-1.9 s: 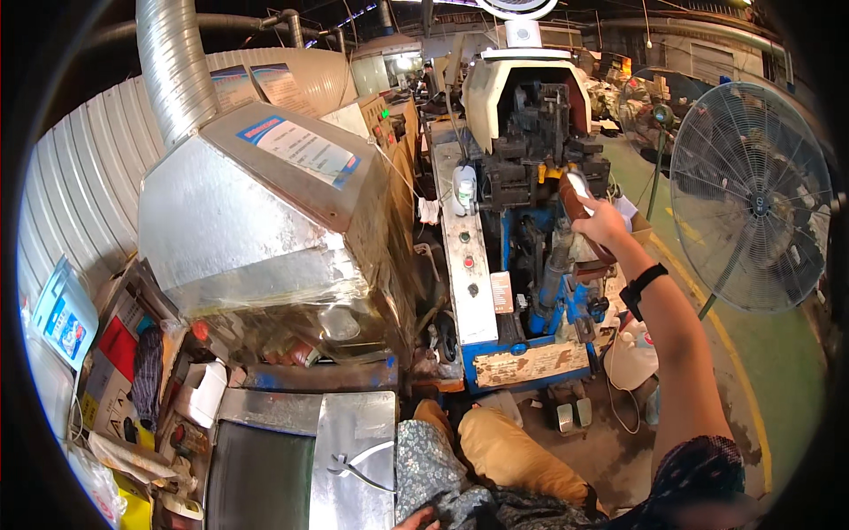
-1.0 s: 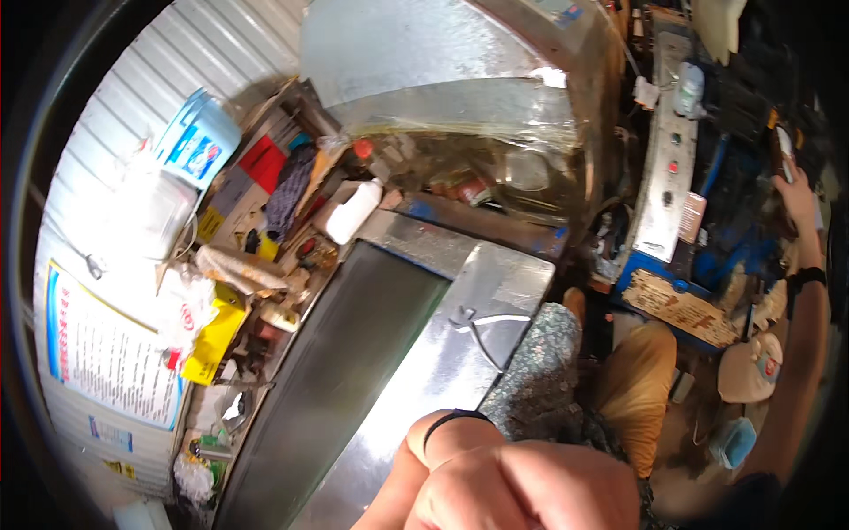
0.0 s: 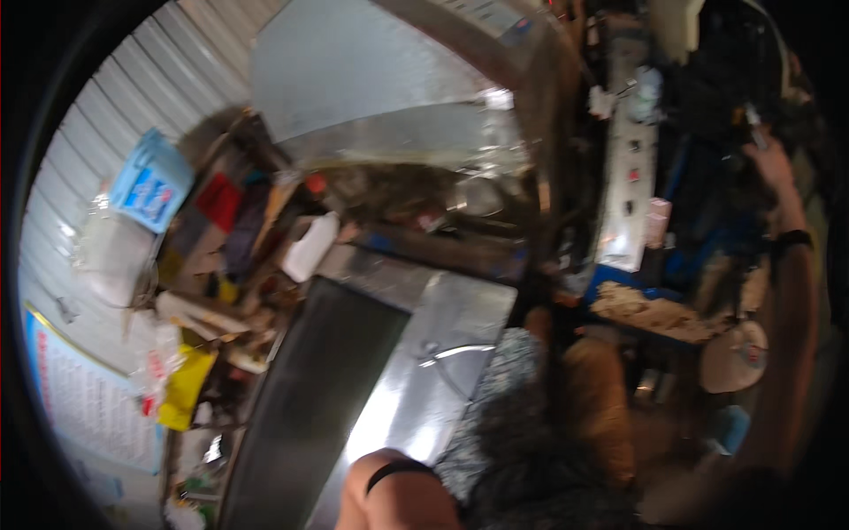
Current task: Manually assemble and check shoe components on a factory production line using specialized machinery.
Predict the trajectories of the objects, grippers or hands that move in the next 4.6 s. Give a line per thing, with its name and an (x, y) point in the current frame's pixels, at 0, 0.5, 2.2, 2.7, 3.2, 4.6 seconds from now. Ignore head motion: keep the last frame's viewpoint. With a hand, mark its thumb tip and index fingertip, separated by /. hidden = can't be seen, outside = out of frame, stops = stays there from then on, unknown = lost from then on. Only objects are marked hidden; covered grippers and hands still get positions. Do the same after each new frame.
brown leather shoe with white insole: (757, 135) (769, 132) (764, 157) (482, 398) (503, 363) (461, 236)
left hand: outside (484, 481)/(513, 488) (515, 445)/(520, 427) (445, 372)/(474, 365) (389, 393)/(390, 385) (362, 414)/(360, 409)
right hand: (758, 138)/(765, 121) (761, 147)/(768, 121) (760, 205)/(780, 167) (511, 438)/(528, 380) (530, 358)/(521, 348) (498, 420)/(499, 405)

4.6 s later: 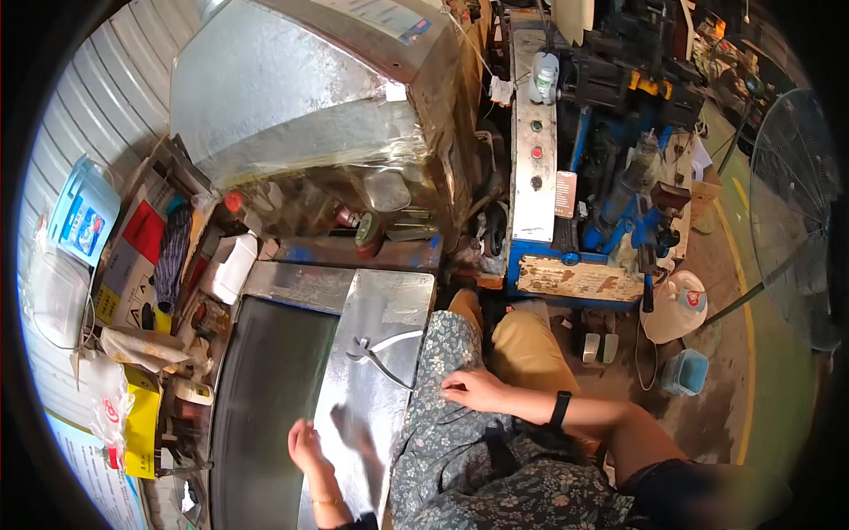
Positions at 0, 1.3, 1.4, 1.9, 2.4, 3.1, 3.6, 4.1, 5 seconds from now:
brown leather shoe with white insole: hidden (262, 481) (299, 417) (470, 404) (463, 390) (463, 402) (444, 405) (457, 407) (462, 401)
left hand: (302, 428)/(299, 423) (275, 499)/(275, 488) (316, 471)/(313, 455) (460, 381)/(435, 340) (450, 385)/(435, 340) (431, 376)/(426, 351) (435, 377)/(418, 346) (440, 385)/(428, 360) (446, 377)/(433, 357)
right hand: (439, 400)/(435, 387) (408, 374)/(417, 377) (365, 362)/(365, 340) (443, 374)/(432, 355) (444, 376)/(442, 341) (437, 372)/(436, 360) (442, 394)/(443, 374) (499, 394)/(490, 398) (490, 382)/(483, 396)

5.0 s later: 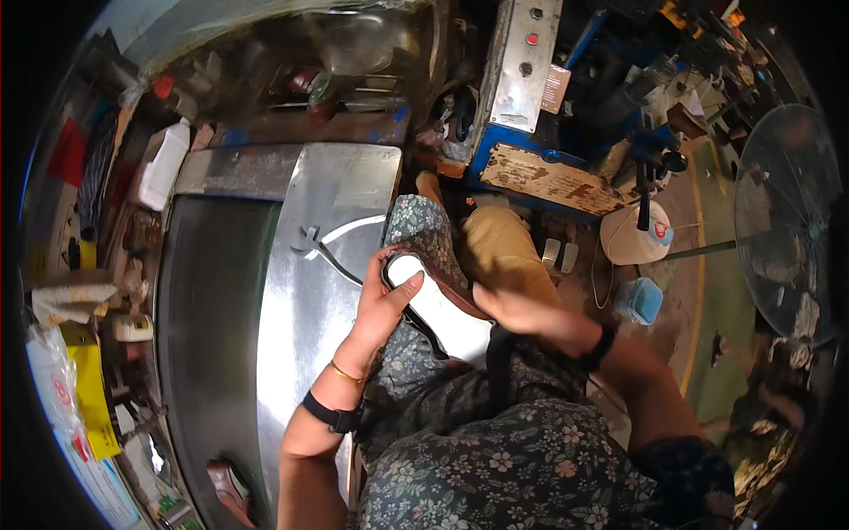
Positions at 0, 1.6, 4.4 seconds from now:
brown leather shoe with white insole: (439, 307) (402, 306) hidden
brown leather shoe with white insole: (231, 490) (231, 490) (197, 407)
left hand: (420, 276)/(404, 250) (363, 268)/(388, 254) (236, 426)/(229, 423)
right hand: (474, 285)/(459, 300) (425, 271)/(414, 252) (532, 215)/(529, 201)

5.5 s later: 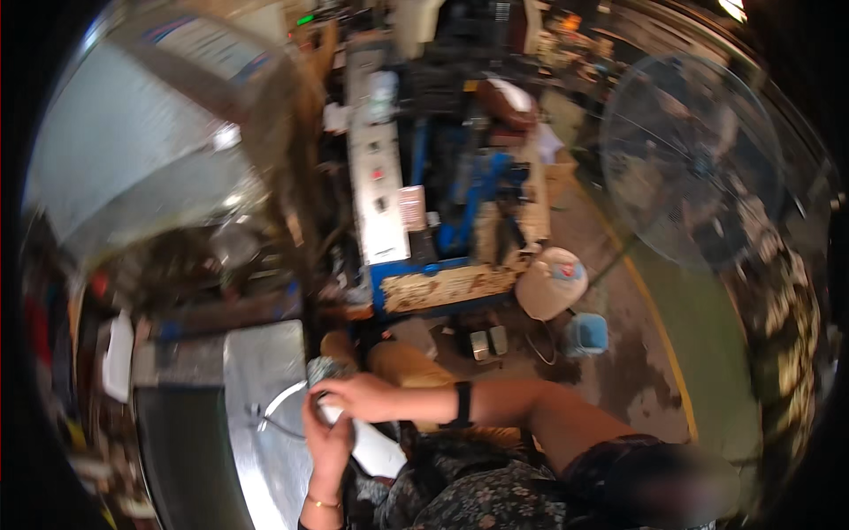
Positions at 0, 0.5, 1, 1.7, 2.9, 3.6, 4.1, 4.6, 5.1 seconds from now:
brown leather shoe with white insole: (508, 106) (508, 106) (508, 106) (508, 106) (508, 106) (508, 106) (508, 106) (470, 169) (353, 455)
brown leather shoe with white insole: (362, 439) (359, 436) (358, 436) (372, 442) (349, 429) (350, 435) (264, 471) (276, 476) (276, 476)
left hand: (349, 414)/(315, 389) (336, 418)/(322, 394) (342, 412)/(330, 396) (347, 409)/(330, 391) (330, 429)/(330, 443) (345, 443)/(325, 428) (301, 504)/(276, 490) (365, 435)/(351, 415) (353, 436)/(311, 412)
right hand: (330, 403)/(317, 386) (380, 390)/(373, 411) (356, 417)/(371, 408) (399, 429)/(392, 418) (351, 426)/(359, 393) (354, 426)/(353, 396) (437, 190)/(438, 180) (480, 234)/(500, 188) (313, 394)/(310, 380)

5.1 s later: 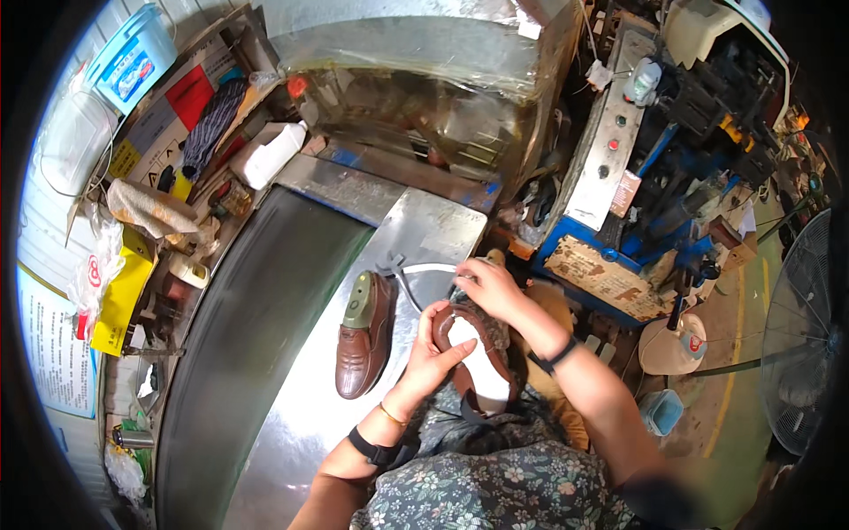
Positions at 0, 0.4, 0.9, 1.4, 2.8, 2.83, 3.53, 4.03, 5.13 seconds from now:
brown leather shoe with white insole: (476, 358) (463, 352) (472, 351) (487, 348) (497, 348) (492, 351) (481, 352) (533, 331) (719, 163)
metal lasting pliers: (409, 273) (414, 262) (453, 253) (509, 340) (510, 311) (511, 313) (415, 274) (396, 280) (396, 280)
left hand: (472, 344)/(450, 301) (462, 338)/(438, 303) (469, 343)/(444, 301) (492, 346)/(475, 297) (493, 337)/(488, 297) (492, 342)/(486, 300) (489, 354)/(455, 295) (391, 335)/(377, 305) (453, 382)/(456, 359)
right hand: (455, 287)/(459, 275) (437, 265)/(444, 260) (462, 266)/(460, 271) (522, 372)/(501, 378) (518, 330)/(525, 340) (519, 328)/(527, 337) (438, 262)/(445, 271) (604, 311)/(588, 303) (706, 208)/(728, 173)

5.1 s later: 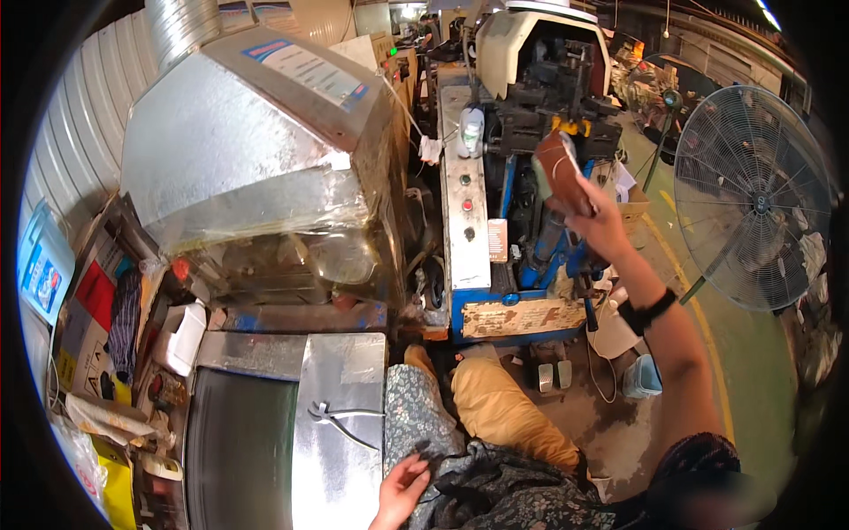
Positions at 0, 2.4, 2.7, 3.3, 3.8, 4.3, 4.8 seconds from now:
brown leather shoe with white insole: (564, 176) (577, 136) (580, 140) (579, 133) (583, 144) (587, 156) (474, 347)
left hand: (430, 477)/(422, 458) (425, 458)/(417, 440) (422, 460)/(417, 442) (420, 461)/(415, 443) (425, 461)/(419, 445) (422, 457)/(416, 439) (391, 374)/(402, 358)
right hand: (571, 222)/(577, 178) (577, 161)/(579, 133) (574, 162)/(575, 135) (572, 145)/(584, 128) unknown

